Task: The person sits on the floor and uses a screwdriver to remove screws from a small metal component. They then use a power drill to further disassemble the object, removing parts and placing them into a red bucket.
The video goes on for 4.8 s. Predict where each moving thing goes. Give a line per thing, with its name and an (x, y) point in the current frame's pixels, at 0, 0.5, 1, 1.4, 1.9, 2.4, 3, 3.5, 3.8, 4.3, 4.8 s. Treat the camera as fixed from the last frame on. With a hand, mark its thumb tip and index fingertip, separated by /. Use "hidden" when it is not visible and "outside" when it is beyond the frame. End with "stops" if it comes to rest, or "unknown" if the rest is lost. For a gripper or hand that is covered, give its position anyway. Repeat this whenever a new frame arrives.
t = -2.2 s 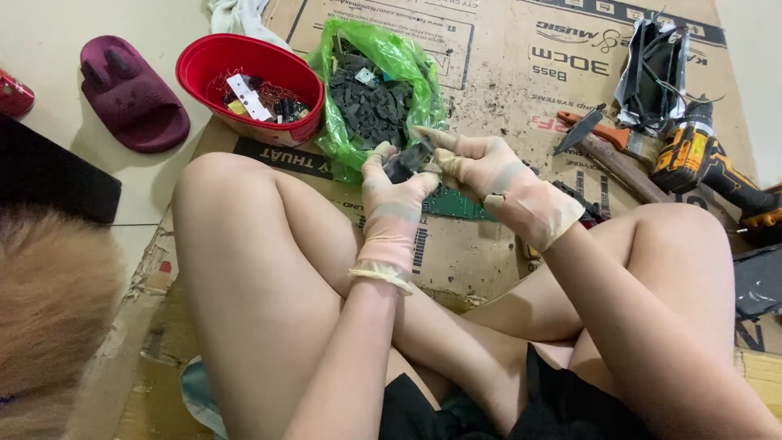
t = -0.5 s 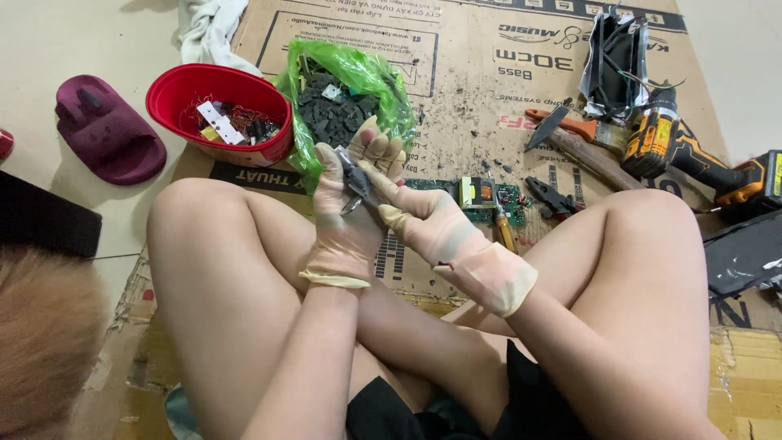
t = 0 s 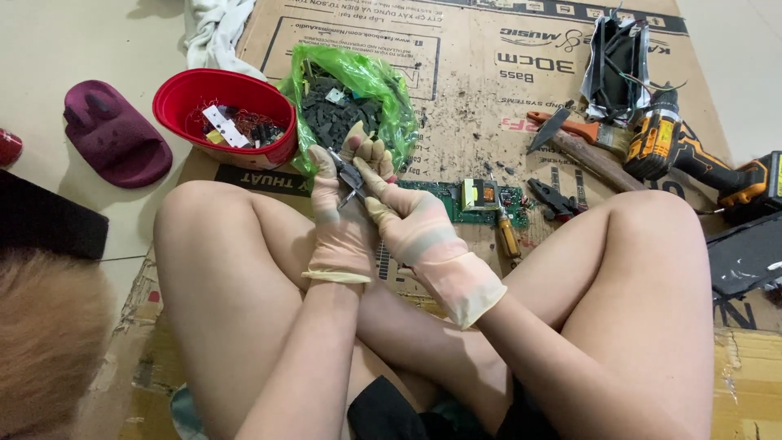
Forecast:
small metal bracket component: (347, 175) (344, 176) (329, 179) (335, 183) (376, 195) (390, 213) (397, 175) (408, 176) (409, 178) (405, 177) (375, 164)
yellow-handled knife: (358, 186) (353, 186) (376, 148) (413, 198) (427, 203) (407, 247) (460, 281) (468, 272) (473, 266) (483, 257) hidden
left hand: (308, 149)/(354, 137) (306, 150)/(344, 145) (287, 161)/(321, 149) (293, 157)/(331, 141) (358, 146)/(379, 155) (403, 172)/(395, 168) (391, 160)/(379, 151) (432, 184)/(410, 177) (432, 184)/(407, 173) (428, 184)/(405, 175) (379, 164)/(364, 160)
right hand: (372, 203)/(366, 170) (364, 203)/(355, 171) (376, 149)/(368, 118) (369, 150)/(359, 142) (429, 173)/(423, 215) (426, 259)/(408, 244) (413, 190)/(419, 163) (422, 184)/(435, 166) (417, 188)/(435, 175) (433, 206)/(420, 167) (389, 178)/(394, 142)

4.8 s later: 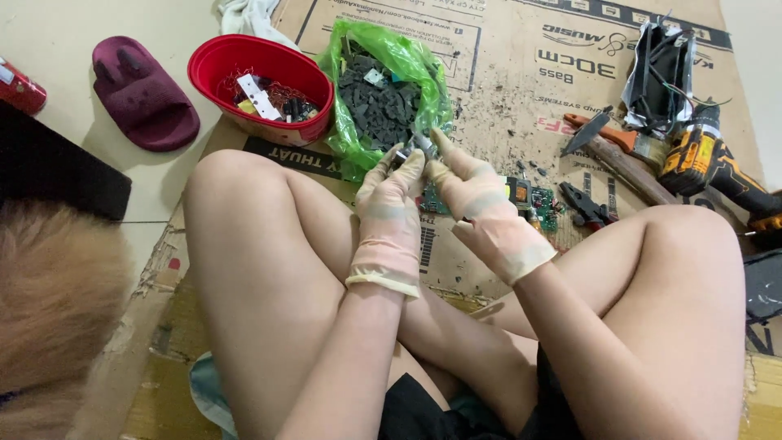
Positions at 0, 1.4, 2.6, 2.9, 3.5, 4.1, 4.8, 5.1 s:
small metal bracket component: (413, 149) (394, 148) (366, 129) (360, 119) (363, 118) (356, 120) (351, 128) (353, 128)
yellow-handled knife: hidden hidden (449, 227) (434, 193) (433, 188) (375, 127) (390, 125) (396, 124)
left hand: (420, 149)/(401, 144) (413, 154)/(384, 145) (399, 119)/(366, 121) (387, 116)/(355, 118) (380, 115)/(345, 109) (375, 123)/(342, 124) (362, 110)/(339, 131) (357, 112)/(338, 136)
right hand: (430, 164)/(436, 128) (408, 176)/(403, 127) (392, 147)/(381, 143) (374, 143)/(369, 101) (379, 140)/(372, 88) (367, 134)/(366, 101) (372, 151)/(362, 117) (404, 136)/(405, 108)

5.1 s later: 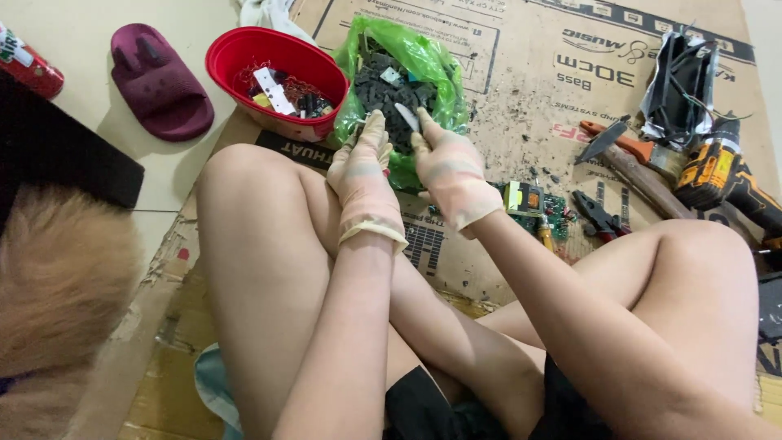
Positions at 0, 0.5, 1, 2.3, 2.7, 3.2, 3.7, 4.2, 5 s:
small metal bracket component: (369, 128) (371, 129) (367, 129) (446, 144) (452, 152) (464, 161) (462, 162) (444, 142) (478, 176)
yellow-handled knife: (413, 126) (448, 168) (482, 209) (517, 182) (481, 178) (487, 180) (481, 188) (473, 221) (473, 221)
flathead screwdriver: (544, 225) (544, 225) (544, 225) (544, 225) (544, 225) (544, 225) (544, 225) (541, 205) (535, 168)
left hand: (375, 112)/(354, 135) (400, 117)/(365, 127) (392, 116)/(373, 130) (423, 121)/(460, 151) (432, 125)/(461, 146) (462, 150)/(476, 163) (448, 146)/(460, 173) (457, 144)/(462, 152) (500, 185)/(483, 185)
right hand: (421, 138)/(423, 109) (395, 150)/(399, 95) (394, 152)/(385, 138) (484, 173)/(476, 175) (471, 188)/(464, 195) (479, 191)/(471, 199) (482, 193)/(476, 193) (518, 165)/(520, 157) (510, 171)/(517, 187)

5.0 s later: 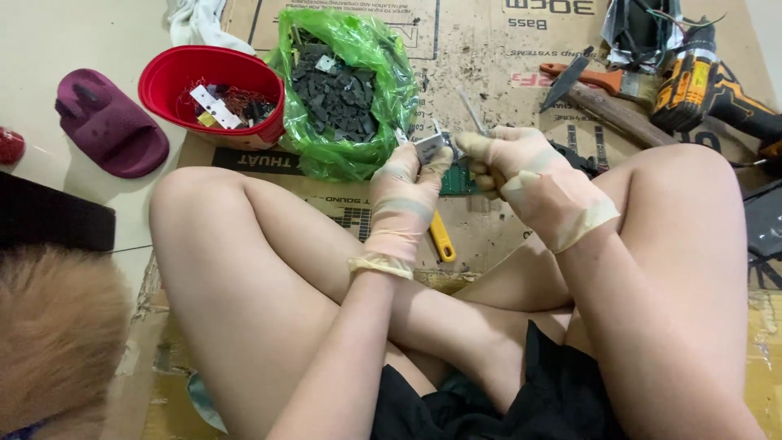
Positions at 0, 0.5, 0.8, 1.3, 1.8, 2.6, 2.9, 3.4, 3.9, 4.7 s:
small metal bracket component: (433, 147) (459, 188) (459, 189) (438, 164) (417, 168) (463, 207) (414, 200) (404, 198) (427, 210) (422, 215)
yellow-handled knife: (430, 213) (430, 213) (430, 213) (430, 213) (430, 213) (430, 213) (430, 213) (461, 176) (456, 166) (456, 166)
flathead screwdriver: (480, 127) (489, 129) (484, 128) (520, 106) (464, 160) (506, 204) (472, 198) (475, 215) (477, 231) (453, 233)
left hand: (455, 151)/(440, 154) (476, 156)/(472, 153) (475, 156)/(475, 166) (429, 132)/(448, 164) (399, 134)/(417, 167) (494, 213)/(462, 225) (419, 175)/(402, 199) (420, 189)/(403, 207) (451, 224)/(412, 216) (454, 223)/(416, 218)
right hand: (453, 137)/(466, 152) (461, 153)/(478, 157) (466, 143)/(476, 151) (492, 116)/(489, 98) (464, 165)/(455, 162) (509, 209)/(504, 201) (464, 211)/(468, 199) (452, 210)/(468, 207) (462, 237)/(469, 231) (461, 239)/(455, 233)

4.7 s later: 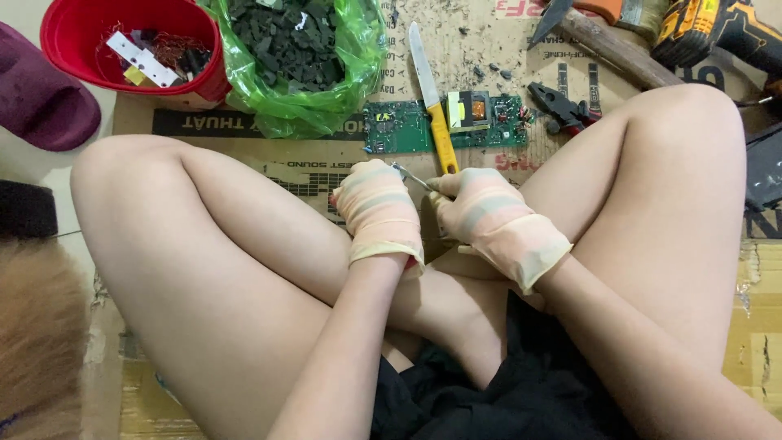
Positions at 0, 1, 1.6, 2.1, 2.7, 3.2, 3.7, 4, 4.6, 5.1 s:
right hand: (440, 194)/(434, 186) (435, 193)/(432, 186) (437, 195)/(435, 186) (435, 195)/(434, 185) (435, 198)/(434, 189) (434, 201)/(431, 195) (430, 203)/(426, 194) (434, 203)/(433, 195) (433, 204)/(432, 196) (420, 208)/(410, 198)

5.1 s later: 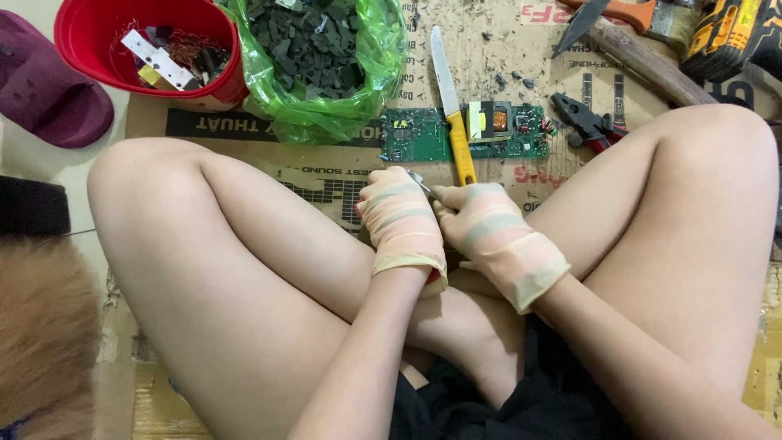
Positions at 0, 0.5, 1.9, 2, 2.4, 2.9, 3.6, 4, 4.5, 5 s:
flathead screwdriver: (439, 199) (445, 201) (433, 205) (434, 202) (450, 192) (474, 206) (469, 198) (457, 213) (450, 208) (444, 217)
left hand: (441, 181)/(411, 180) (439, 181)/(411, 180) (432, 183)/(408, 183) (432, 183)/(408, 183) (432, 179)/(410, 179) (424, 175)/(404, 175) (419, 177)/(394, 183) (417, 171)/(390, 189) (416, 181)/(395, 196) (407, 181)/(396, 193)
right hand: (439, 210)/(429, 198) (452, 207)/(451, 197) (436, 211)/(436, 204) (441, 203)/(438, 197) (450, 194)/(450, 185) (477, 214)/(466, 202) (477, 201)/(464, 207) (476, 213)/(461, 216) (456, 218)/(446, 212) (448, 225)/(440, 221)

